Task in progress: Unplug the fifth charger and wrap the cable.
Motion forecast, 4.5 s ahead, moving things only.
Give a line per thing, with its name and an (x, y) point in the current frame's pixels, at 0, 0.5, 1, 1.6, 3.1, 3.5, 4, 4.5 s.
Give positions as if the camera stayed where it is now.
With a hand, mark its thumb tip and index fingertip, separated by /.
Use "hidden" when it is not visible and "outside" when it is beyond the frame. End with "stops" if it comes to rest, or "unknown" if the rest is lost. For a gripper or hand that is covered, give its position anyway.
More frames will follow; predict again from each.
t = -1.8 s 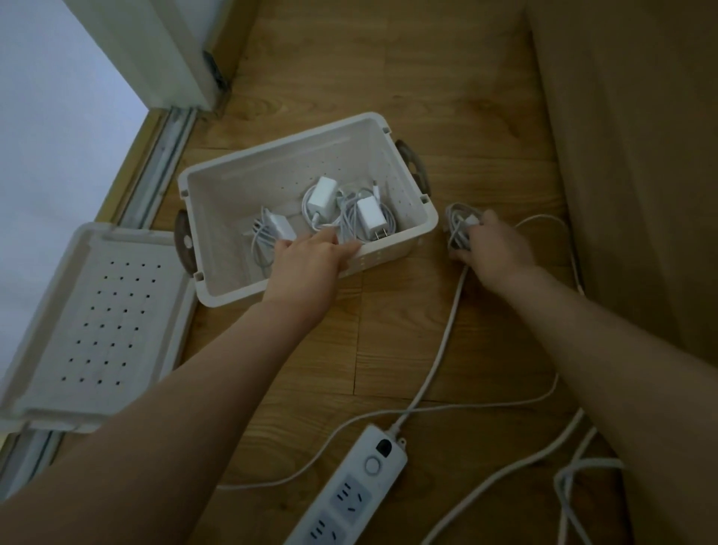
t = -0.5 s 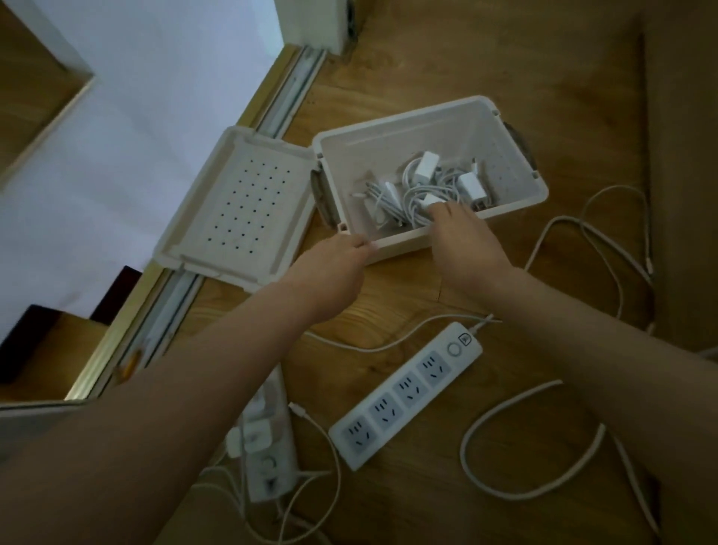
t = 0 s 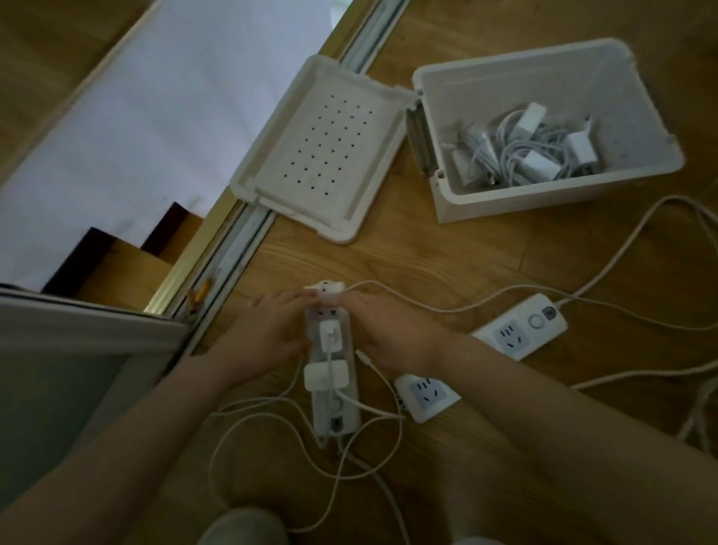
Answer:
white charger with long cable: (330, 335) (333, 341) (331, 338) (379, 303) hidden hidden hidden hidden
left hand: (314, 340)/(326, 296) (329, 349)/(329, 280) stops
right hand: (356, 340)/(318, 298) (332, 354)/(306, 336) (331, 352)/(311, 322) (378, 327)/(361, 292) unknown

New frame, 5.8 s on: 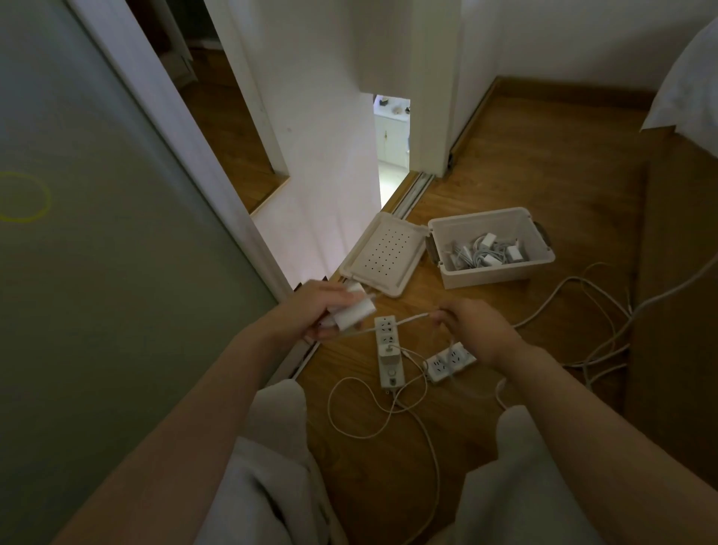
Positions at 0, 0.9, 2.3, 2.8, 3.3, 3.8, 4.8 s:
white charger with long cable: (352, 308) (356, 292) (362, 290) (359, 327) (360, 297) (370, 292) (365, 278)
left hand: (362, 293)/(370, 307) (366, 291)/(355, 279) (358, 262)/(382, 281) (377, 321)/(369, 319) (374, 297)/(358, 285) (378, 285)/(362, 282) (359, 254)/(377, 267)
right hand: (432, 308)/(432, 325) (396, 312)/(395, 319) (409, 324)/(406, 338) (424, 321)/(412, 310) (409, 334)/(406, 333) (395, 321)/(395, 337) (399, 319)/(390, 329)

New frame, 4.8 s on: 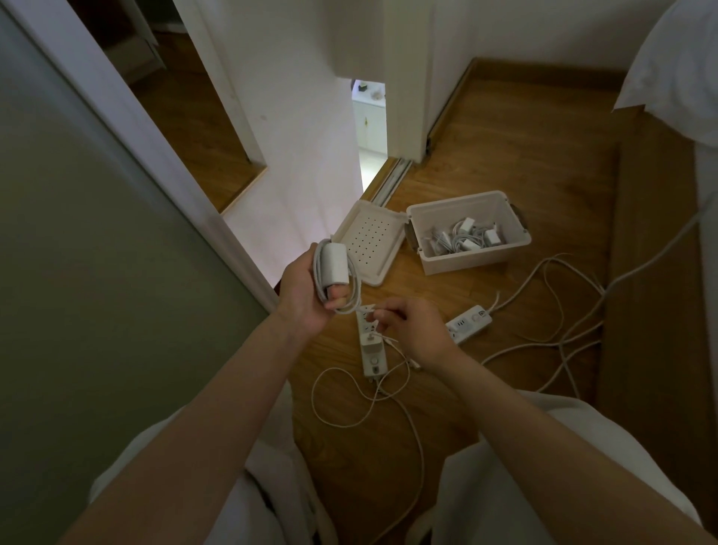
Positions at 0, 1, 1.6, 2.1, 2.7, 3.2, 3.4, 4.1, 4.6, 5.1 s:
white charger with long cable: (335, 267) (332, 266) (344, 300) (338, 274) (347, 275) (350, 319) (338, 304) (341, 274) (335, 271) (350, 276)
left hand: (329, 243)/(347, 256) (324, 238)/(353, 250) (366, 303)/(355, 293) (346, 268)/(331, 267) (335, 248)/(361, 255) (365, 291)/(358, 307) (349, 290)/(337, 303) (349, 273)/(336, 266) (339, 265)/(328, 266) (329, 254)/(360, 257)
right hand: (372, 308)/(364, 319) (365, 325)/(371, 347) (395, 291)/(405, 307) (372, 323)/(356, 304) (389, 333)/(366, 320) (399, 310)/(408, 315) (398, 299)/(407, 310) (397, 285)/(379, 282) (398, 287)/(381, 282) (377, 329)/(350, 307)

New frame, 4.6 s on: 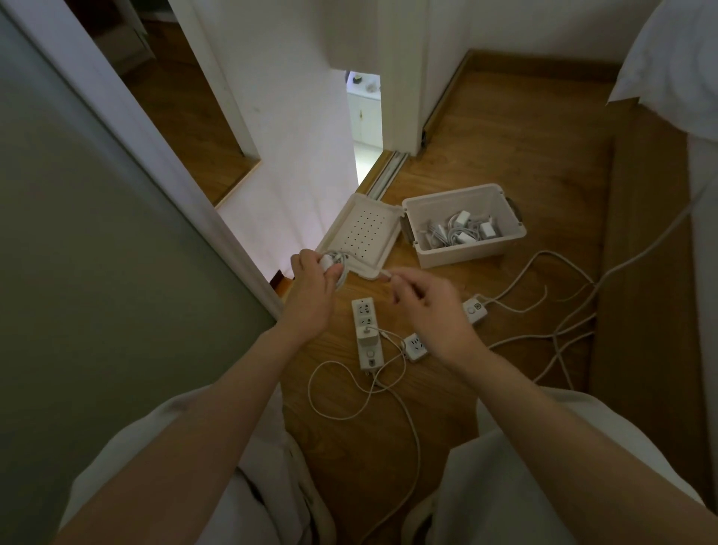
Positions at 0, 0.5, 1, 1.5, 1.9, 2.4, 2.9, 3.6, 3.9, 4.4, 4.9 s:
white charger with long cable: (331, 263) (346, 268) (343, 282) (341, 311) (341, 286) (337, 272) (353, 273) (345, 311) (353, 287) (364, 272) (349, 284)
left hand: (335, 257)/(324, 258) (325, 246)/(356, 249) (340, 245)/(358, 261) (357, 284)/(353, 303) (345, 282)/(337, 281) (339, 258)/(335, 266) (341, 252)/(366, 256) (358, 283)/(353, 306) (350, 269)/(345, 277) (342, 249)/(373, 257) (341, 258)/(367, 276)
right hand: (394, 278)/(377, 273) (373, 321)/(346, 299) (401, 315)/(409, 318) (391, 295)/(409, 305) (381, 291)/(374, 301) (370, 309)/(351, 299) (359, 326)/(345, 326) (398, 281)/(397, 292) (396, 285)/(384, 290) (357, 312)/(348, 339) (353, 305)/(346, 298)

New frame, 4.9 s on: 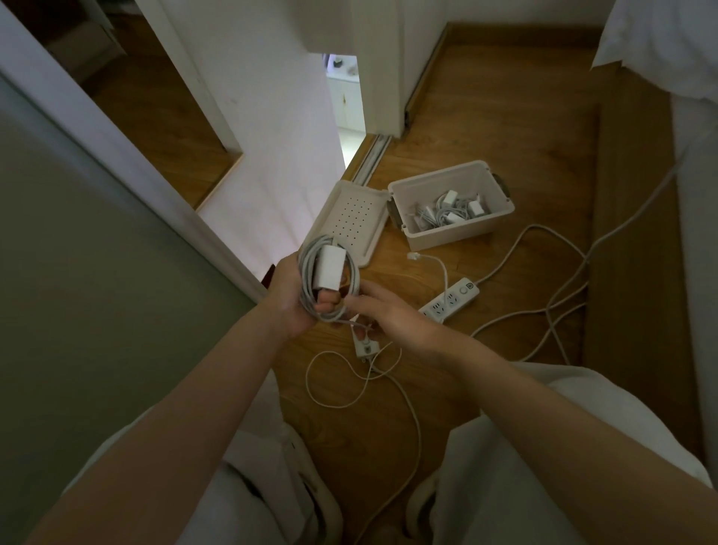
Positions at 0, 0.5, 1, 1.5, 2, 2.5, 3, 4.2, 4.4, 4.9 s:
white charger with long cable: (330, 273) (342, 282) (338, 298) (343, 298) (335, 265) (332, 255) (334, 262) (358, 269) (347, 270) (350, 278)
left hand: (322, 247)/(349, 264) (313, 243)/(350, 260) (345, 249)/(361, 280) (361, 305)/(351, 284) (335, 239)/(327, 236) (323, 228)/(345, 230) (331, 235)/(347, 235) (355, 232)/(381, 247) (347, 235)/(362, 244) (353, 245)/(361, 268)
right hand: (335, 294)/(327, 287) (352, 291)/(342, 305) (362, 315)/(366, 335) (384, 273)/(386, 287) (351, 289)/(342, 314) (355, 272)/(345, 280) (347, 282)/(348, 288) (365, 300)/(353, 291) (365, 292)/(349, 283) (360, 296)/(358, 284)

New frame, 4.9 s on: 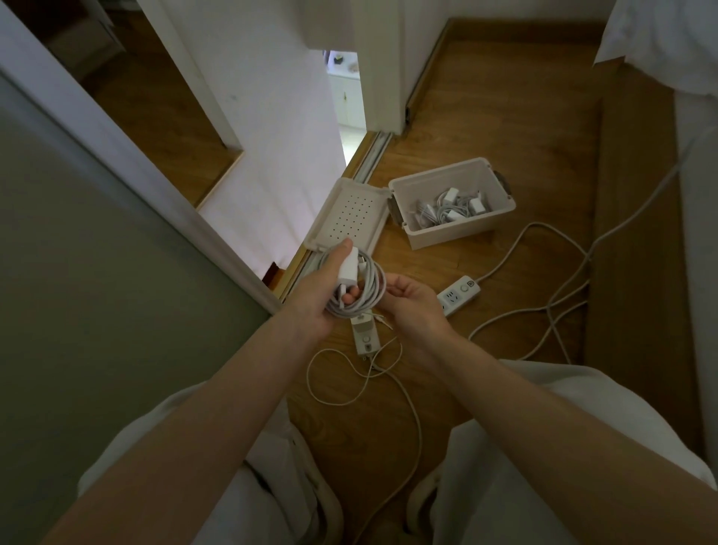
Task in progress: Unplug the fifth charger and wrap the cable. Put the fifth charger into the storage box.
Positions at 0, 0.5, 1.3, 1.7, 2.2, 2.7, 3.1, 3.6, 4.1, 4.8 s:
white charger with long cable: (351, 275) (343, 278) (340, 288) (319, 282) (343, 265) (339, 272) (399, 226) (451, 221) (440, 208) (410, 228)
left hand: (354, 242)/(362, 266) (351, 243)/(347, 254) (348, 256)/(337, 257) (326, 252)/(327, 268) (361, 255)/(354, 235) (345, 240)/(340, 238) (393, 198)/(397, 201) (432, 215)/(424, 218) (409, 239)/(417, 224) (398, 258)/(404, 253)
right hand: (361, 294)/(359, 282) (371, 274)/(355, 268) (351, 302)/(352, 295) (343, 299)/(349, 298) (372, 291)/(377, 283) (364, 275)/(340, 274) (379, 226)/(375, 224) (442, 211)/(448, 226) (439, 202)/(450, 206) (410, 231)/(425, 219)

